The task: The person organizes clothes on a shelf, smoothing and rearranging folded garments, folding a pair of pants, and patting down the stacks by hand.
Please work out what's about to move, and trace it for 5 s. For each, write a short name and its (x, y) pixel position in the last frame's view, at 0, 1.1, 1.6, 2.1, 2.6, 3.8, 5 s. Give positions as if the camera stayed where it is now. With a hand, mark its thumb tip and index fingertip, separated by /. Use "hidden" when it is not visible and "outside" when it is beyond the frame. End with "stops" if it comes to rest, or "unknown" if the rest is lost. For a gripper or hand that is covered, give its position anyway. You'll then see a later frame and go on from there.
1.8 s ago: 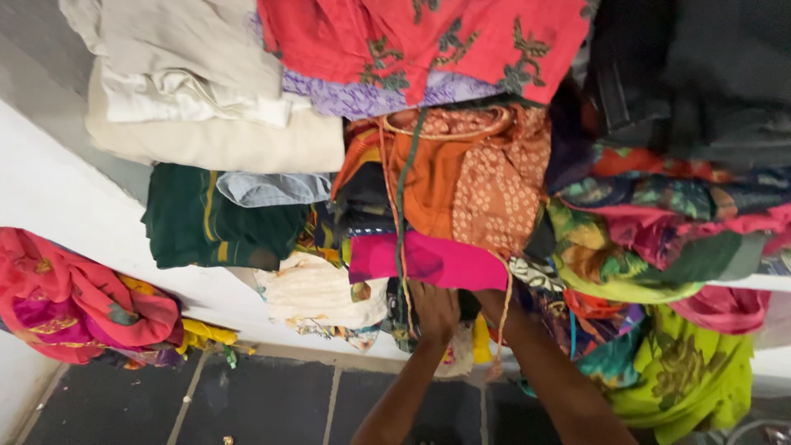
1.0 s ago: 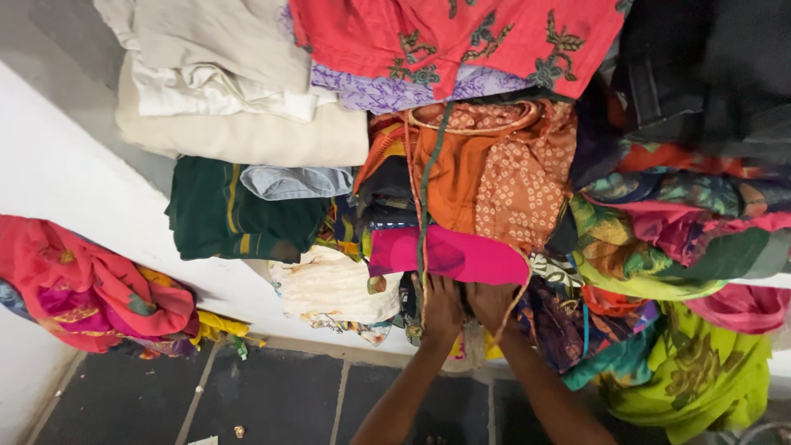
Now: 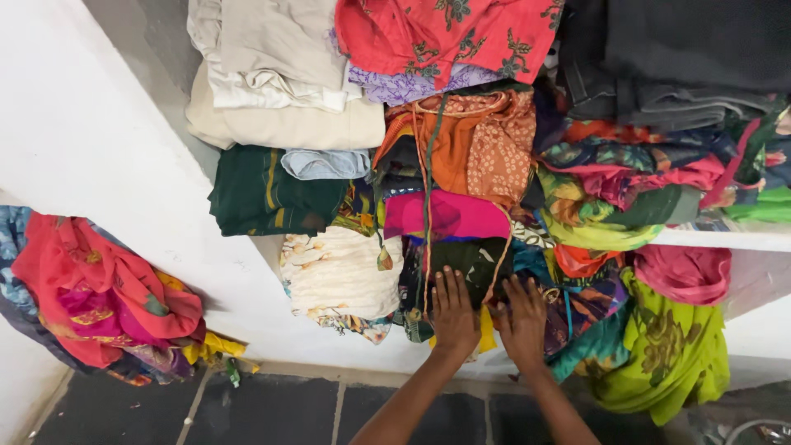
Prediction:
off-white folded garment: (274, 40) (274, 40) (274, 40) (274, 40) (274, 40) (260, 13) (250, 14)
left hand: (474, 312)/(454, 273) (509, 349)/(505, 291) (463, 321)/(464, 276) (346, 260)/(337, 216) (264, 170)/(258, 141) (288, 138)/(277, 112) (292, 142)/(257, 120)
right hand: (501, 304)/(505, 282) (551, 294)/(541, 284) (543, 256)/(533, 244) (393, 211)/(393, 205) (305, 143)/(292, 134) (280, 89)/(269, 45) (303, 34)/outside

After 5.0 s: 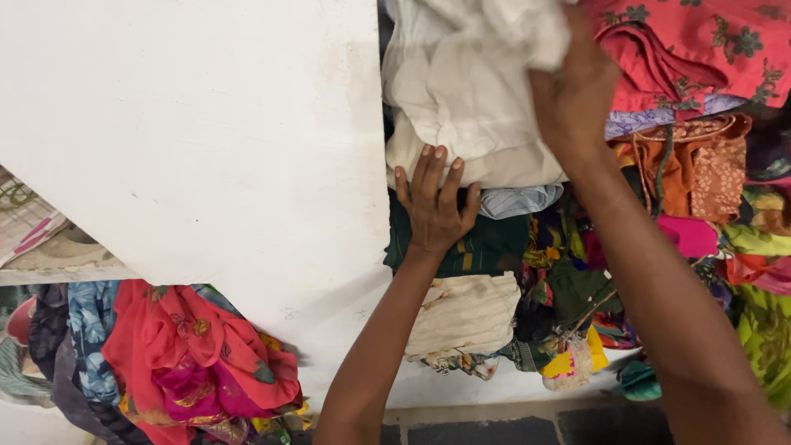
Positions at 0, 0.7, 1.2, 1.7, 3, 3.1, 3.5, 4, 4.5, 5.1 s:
off-white folded garment: (476, 56) (466, 64) (471, 53) (514, 48) (553, 58) (541, 58) (553, 65) (569, 69) stops
red floral garment: (698, 47) (698, 47) (698, 47) (698, 47) (698, 47) (698, 47) (712, 38) (686, 65) (671, 51) (699, 41)
left hand: (476, 178)/(461, 159) (463, 189)/(442, 170) (449, 168)/(460, 147) (449, 158)/(469, 134) (579, 169)/(543, 98) (571, 158)/(540, 93) (571, 149)/(542, 93) (688, 156)/(705, 75) (677, 148)/(710, 32) (660, 143)/(700, 35)
right hand: (534, 71)/(551, 4) (480, 164)/(472, 65) (493, 93)/(484, 27) (538, 97)/(511, 43) (571, 170)/(567, 112) (619, 161)/(618, 129) (666, 177)/(677, 67) (660, 144)/(712, 30) (683, 145)/(736, 22) (767, 135)/outside

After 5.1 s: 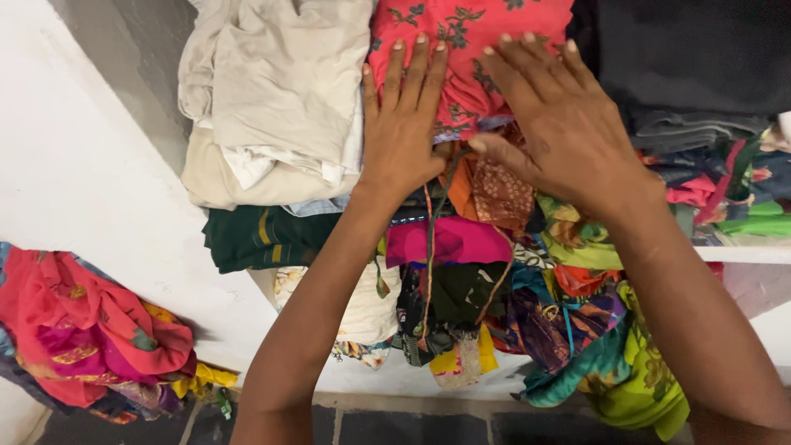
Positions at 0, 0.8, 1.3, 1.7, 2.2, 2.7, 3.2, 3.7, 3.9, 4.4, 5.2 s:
red floral garment: (470, 52) (473, 46) (465, 56) (461, 64) (462, 63) (464, 56) (461, 55) (462, 59) (469, 45) (467, 25) (459, 25)
left hand: (450, 146)/(440, 47) (470, 81)/(465, 25) (465, 99)/(444, 54) (470, 43)/outside (442, 69)/(430, 13) (435, 68)/(422, 5) (448, 106)/(430, 47) (459, 158)/(440, 58) (423, 122)/(444, 48) (408, 99)/(429, 33) (397, 91)/(415, 10)
right hand: (475, 144)/(493, 55) (492, 102)/(489, 49) (445, 37)/outside (464, 52)/(462, 2) (476, 88)/(476, 36) (474, 145)/(463, 100) (470, 90)/(470, 33) (483, 167)/(472, 80) (484, 168)/(472, 66) (471, 146)/(482, 111) (491, 104)/(484, 85)

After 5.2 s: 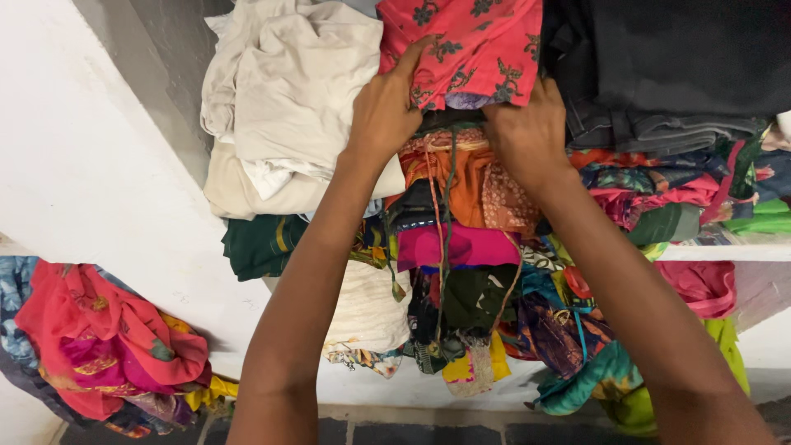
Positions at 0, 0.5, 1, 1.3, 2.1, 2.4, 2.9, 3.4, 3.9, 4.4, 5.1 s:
off-white folded garment: (294, 87) (294, 87) (294, 87) (294, 87) (294, 87) (294, 87) (294, 87) (294, 87) (294, 87) (294, 91) (292, 67)
red floral garment: (463, 47) (475, 45) (483, 59) (479, 57) (462, 72) (462, 71) (458, 72) (452, 68) (458, 71) stops
black folded garment: (457, 120) (461, 124) (465, 152) (482, 153) stops
left hand: (406, 108)/(423, 34) (410, 90)/(423, 20) (467, 131)/(467, 39) (460, 146)/(469, 57) (461, 148)/(447, 71) (411, 145)/(386, 82) (365, 215)/(350, 110) (364, 208)/(346, 109) (349, 204)/(308, 117) (321, 210)/(299, 139) (322, 179)/(286, 126)
right hand: (495, 119)/(488, 101) (490, 140)/(473, 116) (479, 166)/(478, 149) (490, 115)/(487, 106) (443, 54)/(453, 18) (445, 53)/(457, 19) (443, 54)/(454, 16) (449, 51)/(449, 17) (348, 162)/(328, 111) (325, 176)/(303, 106) (336, 122)/(318, 62)

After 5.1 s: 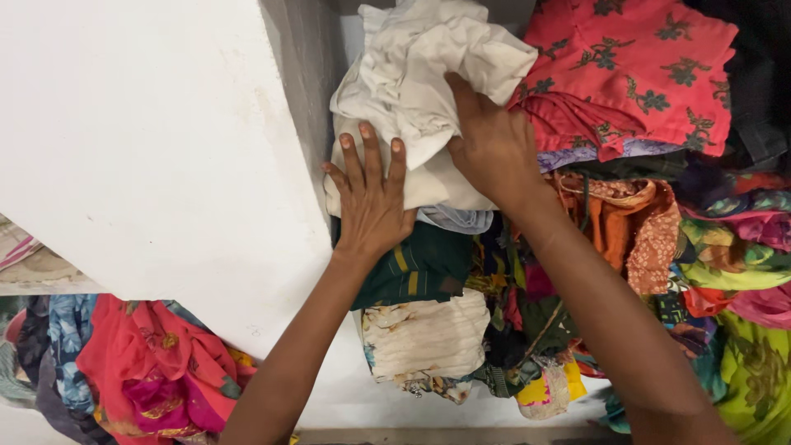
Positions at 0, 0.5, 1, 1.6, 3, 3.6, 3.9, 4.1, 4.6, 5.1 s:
off-white folded garment: (420, 80) (410, 93) (410, 99) (407, 102) (411, 111) (420, 108) stops
red floral garment: (624, 77) (624, 77) (624, 77) (624, 77) (631, 86) (639, 89) (663, 84) (676, 86) (688, 84) (674, 77)
left hand: (413, 199)/(393, 144) (417, 210)/(386, 189) (420, 207)/(389, 199) (429, 227)/(414, 189) (450, 159)/(384, 97) (586, 189)/(546, 107) (669, 224)/(631, 107) (641, 217)/(622, 108) (656, 206)/(634, 94) (684, 181)/(666, 86)
right hand: (459, 139)/(455, 74) (441, 160)/(408, 110) (421, 153)/(415, 97) (370, 123)/(377, 67) (547, 134)/(566, 87) (584, 140)/(593, 88) (596, 160)/(616, 89) (624, 192)/(649, 115) (705, 226)/(728, 151) (740, 229)/(735, 208)

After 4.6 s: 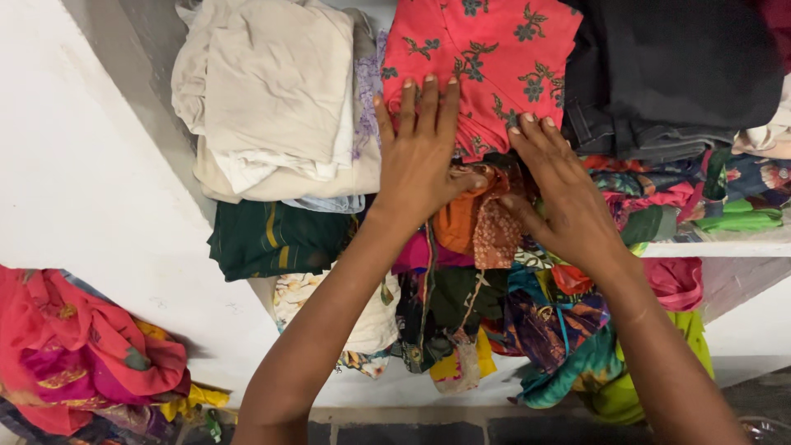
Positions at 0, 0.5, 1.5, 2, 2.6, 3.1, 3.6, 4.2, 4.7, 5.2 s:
red floral garment: (480, 72) (486, 65) (442, 26) (413, 20) (473, 54) (462, 67) (470, 73) (468, 79) (465, 74) (460, 76)
black folded garment: (505, 159) (505, 159) (496, 51) (490, 35) hidden hidden hidden hidden hidden hidden
plain dark green garment: hidden hidden (480, 105) (476, 116) (451, 183) stops
left hand: (486, 182)/(452, 80) (514, 160)/(478, 74) (456, 73)/(407, 101) (469, 50)/(428, 67) (471, 141)/(465, 72) (474, 146)/(462, 102) (497, 63)/(481, 21) (465, 75)/(443, 18) (425, 92)/(405, 44) (423, 98)/(404, 51)
right hand: (506, 198)/(514, 132) (545, 202)/(540, 183) (538, 156)/(527, 126) (456, 182)/(446, 165) (478, 148)/(481, 140) (422, 62)/(434, 3) (443, 91)/(453, 21) (453, 95)/(472, 28) (411, 81)/(426, 32) (434, 87)/(472, 24)

